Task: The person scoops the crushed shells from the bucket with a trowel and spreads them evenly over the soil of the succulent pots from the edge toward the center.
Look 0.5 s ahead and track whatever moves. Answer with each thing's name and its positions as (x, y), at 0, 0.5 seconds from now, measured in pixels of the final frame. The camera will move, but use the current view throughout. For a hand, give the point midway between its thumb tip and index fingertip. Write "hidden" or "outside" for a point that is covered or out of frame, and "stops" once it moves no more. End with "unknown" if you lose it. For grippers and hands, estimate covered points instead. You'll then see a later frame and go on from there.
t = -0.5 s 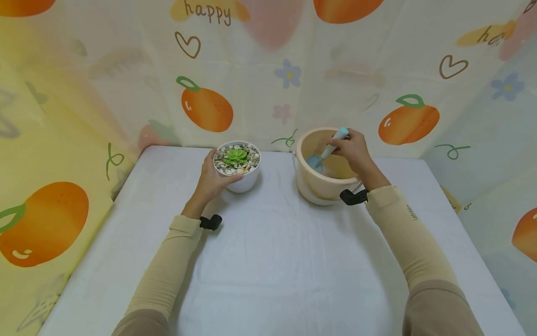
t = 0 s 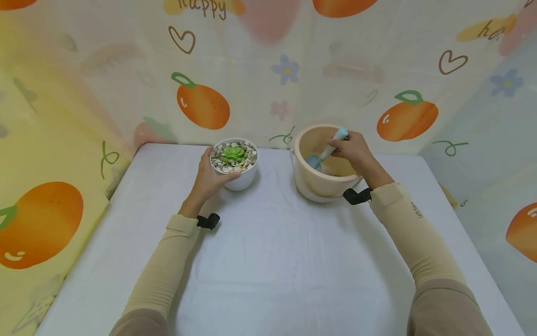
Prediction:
right hand: (323, 141) (338, 137)

